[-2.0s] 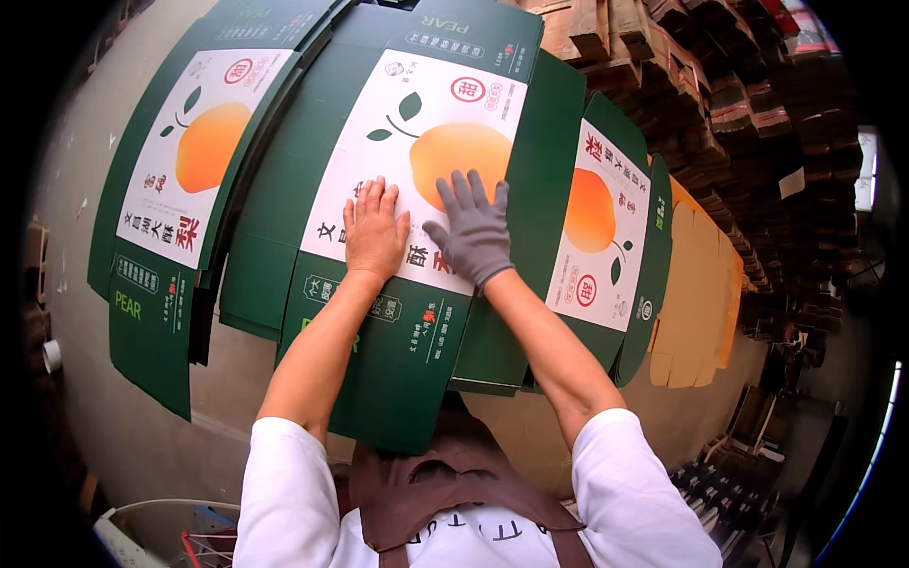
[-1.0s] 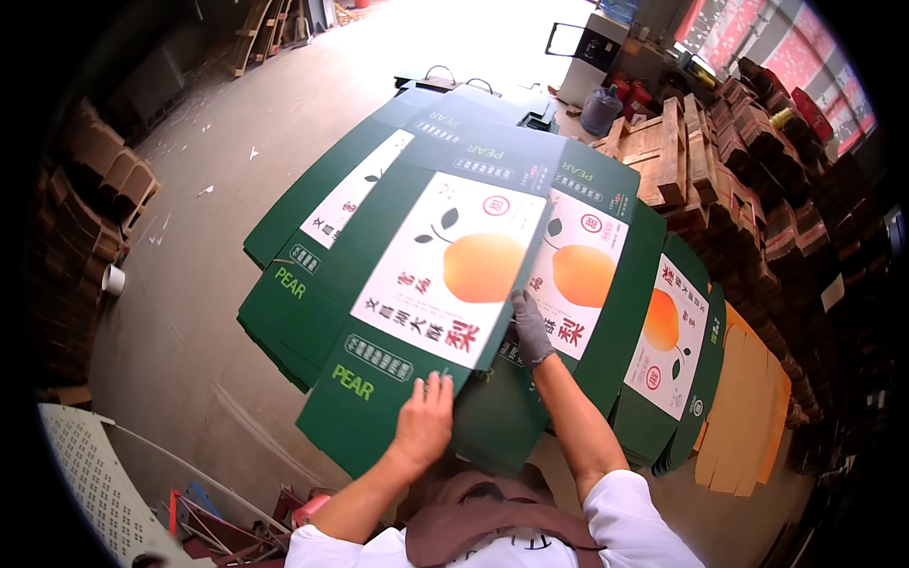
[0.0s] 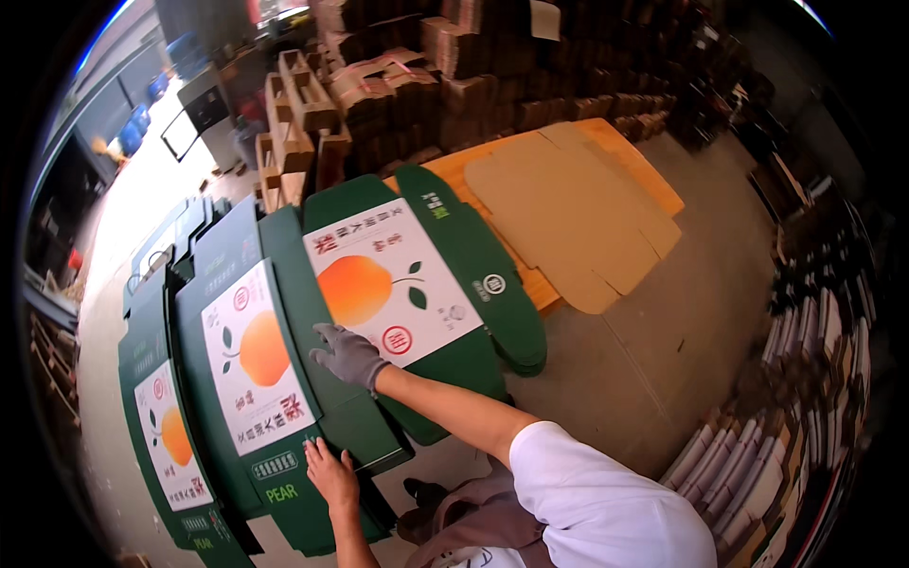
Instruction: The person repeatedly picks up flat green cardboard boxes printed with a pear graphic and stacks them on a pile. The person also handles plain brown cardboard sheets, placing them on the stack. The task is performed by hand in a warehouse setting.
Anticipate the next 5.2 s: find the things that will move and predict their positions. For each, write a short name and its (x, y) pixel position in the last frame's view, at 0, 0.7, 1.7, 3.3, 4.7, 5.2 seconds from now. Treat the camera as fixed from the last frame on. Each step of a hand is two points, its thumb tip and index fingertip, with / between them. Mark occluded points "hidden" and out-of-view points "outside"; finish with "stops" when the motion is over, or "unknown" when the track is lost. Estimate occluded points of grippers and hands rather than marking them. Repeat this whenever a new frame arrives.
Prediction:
green flat box sheet with pear graphic and PEAR flaps: (253, 355) (284, 364) stops
green flat box sheet with rounded flaps and brown back: (568, 210) (575, 210) (407, 293) (383, 298) (375, 293) (368, 298)
left hand: (347, 453)/(325, 435) (553, 337)/(552, 311) (349, 392)/(361, 391) (357, 440)/(334, 422) stops
right hand: (326, 346)/(334, 328) (640, 264)/(643, 269) (454, 438)/(449, 415) (306, 193)/(317, 180) (307, 188)/(324, 172) (304, 188)/(317, 176)

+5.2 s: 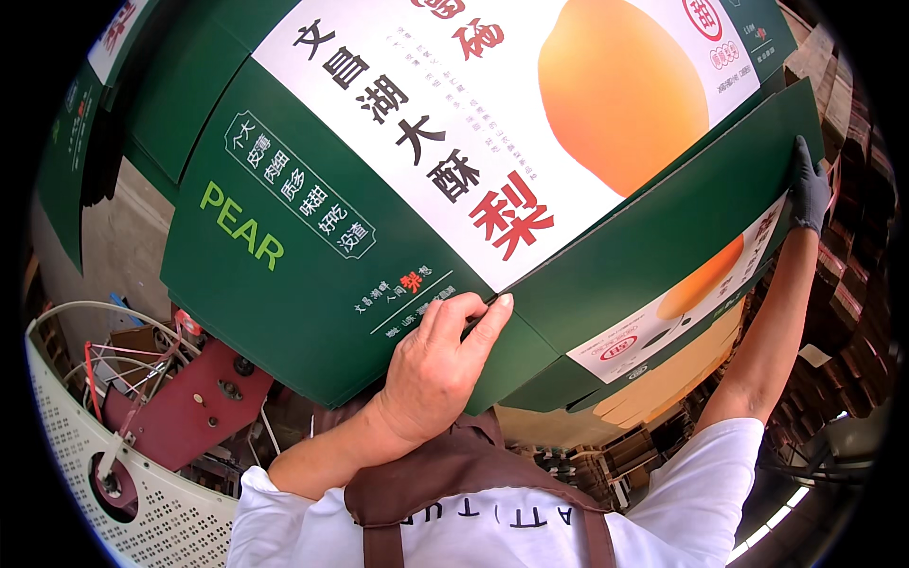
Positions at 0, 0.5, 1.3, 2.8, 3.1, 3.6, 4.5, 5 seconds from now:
green flat box sheet with rounded flaps and brown back: (689, 295) (684, 279) stops
left hand: (476, 337)/(501, 302) (475, 339)/(493, 304) (478, 337)/(492, 306) (437, 124)/(456, 58) (433, 124)/(458, 58) (463, 106)/(484, 45) (153, 123)/(129, 69) (106, 158)/(97, 114)
right hand: (798, 137)/(796, 143) (776, 132)/(793, 146) (767, 127)/(791, 141) (659, 46)/(697, 29) (710, 6)/(736, 9) (605, 58)/(666, 39) (462, 185)/(533, 136) (463, 149)/(536, 116)

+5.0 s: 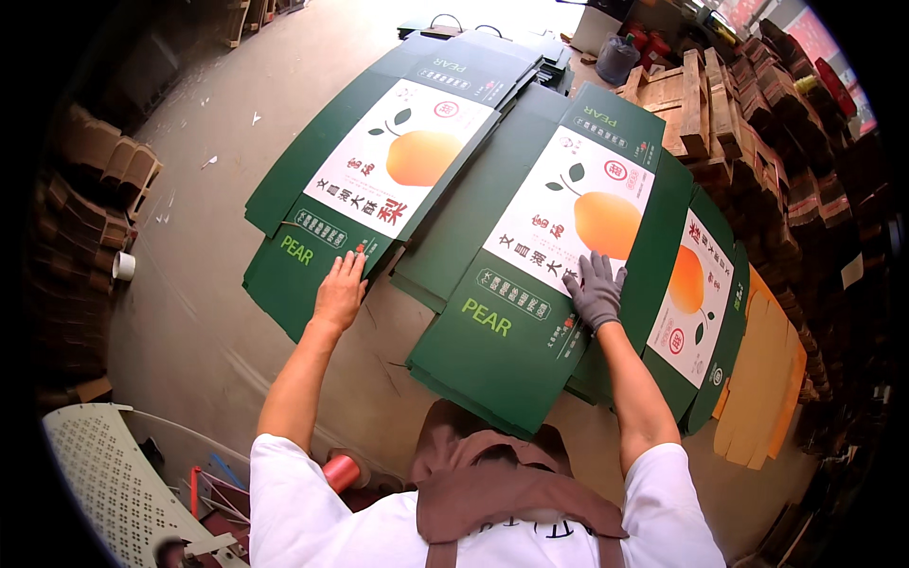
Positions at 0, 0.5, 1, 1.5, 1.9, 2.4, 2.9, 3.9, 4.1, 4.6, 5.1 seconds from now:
green flat box sheet with pear graphic and PEAR flaps: (402, 156) (517, 222) (580, 222) (559, 195) (564, 242) stops
green flat box sheet with rounded flaps and brown back: (760, 376) (760, 376) (760, 376) (760, 376) (744, 381) (753, 389) (839, 362) (702, 330) (702, 326) (694, 312) (703, 307)
left hand: (365, 285)/(362, 255) (476, 391)/(485, 356) (563, 369)/(568, 338) (613, 376)/(630, 347) (693, 419)/(685, 414) (694, 415)/(693, 415) (755, 374)/(749, 379) (645, 390)/(640, 391) (640, 385)/(636, 383) (601, 360)/(594, 355) (602, 356)/(604, 334)
right hand: (565, 279)/(586, 258) (549, 280)/(548, 276) (618, 276)/(616, 273) (703, 357)/(701, 357) (734, 450)/(737, 454) (738, 457)/(731, 458) (845, 404)/(844, 402) (710, 214)/(712, 214) (702, 198)/(704, 198) (701, 188)/(706, 191) (702, 175)/(706, 178)

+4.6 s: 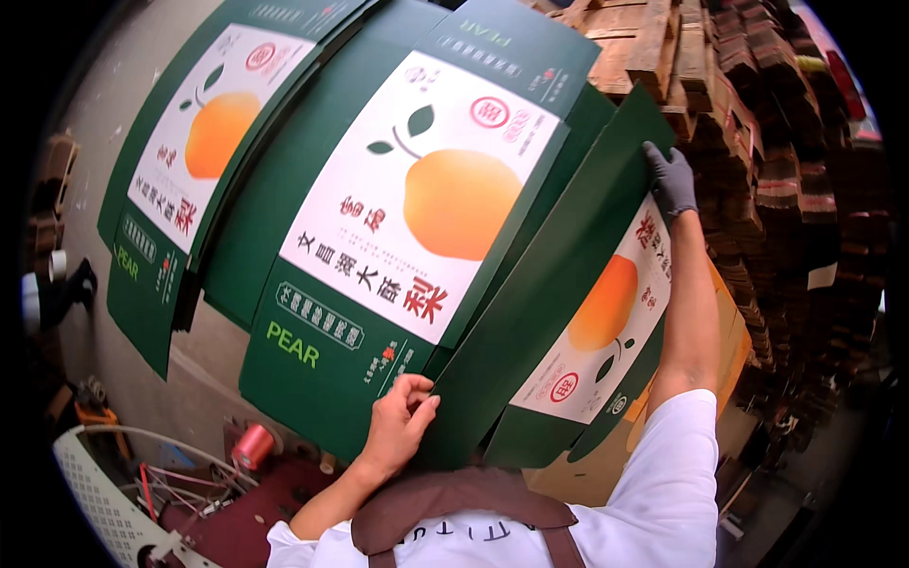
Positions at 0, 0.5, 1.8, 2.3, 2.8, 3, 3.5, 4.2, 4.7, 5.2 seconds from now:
green flat box sheet with rounded flaps and brown back: (604, 312) (604, 299) (603, 293) (604, 282) (601, 279) (602, 279) (602, 279) (602, 287) (601, 278) (601, 278)
left hand: (433, 401)/(427, 392) (441, 390)/(441, 366) (440, 390)/(446, 356) (439, 392)/(445, 360) (437, 394)/(441, 362) (438, 394)/(442, 362) (439, 393)/(442, 361) (491, 286)/(509, 237) (489, 290)/(508, 241) (495, 284)/(513, 238)
right hand: (642, 141)/(650, 143) (646, 123)/(653, 127) (641, 117)/(653, 121) (630, 129)/(652, 129) (616, 132)/(643, 129) (615, 132)/(642, 128) (614, 132)/(641, 128) (611, 130)/(642, 126) (528, 178)/(549, 147) (522, 119)/(541, 96)

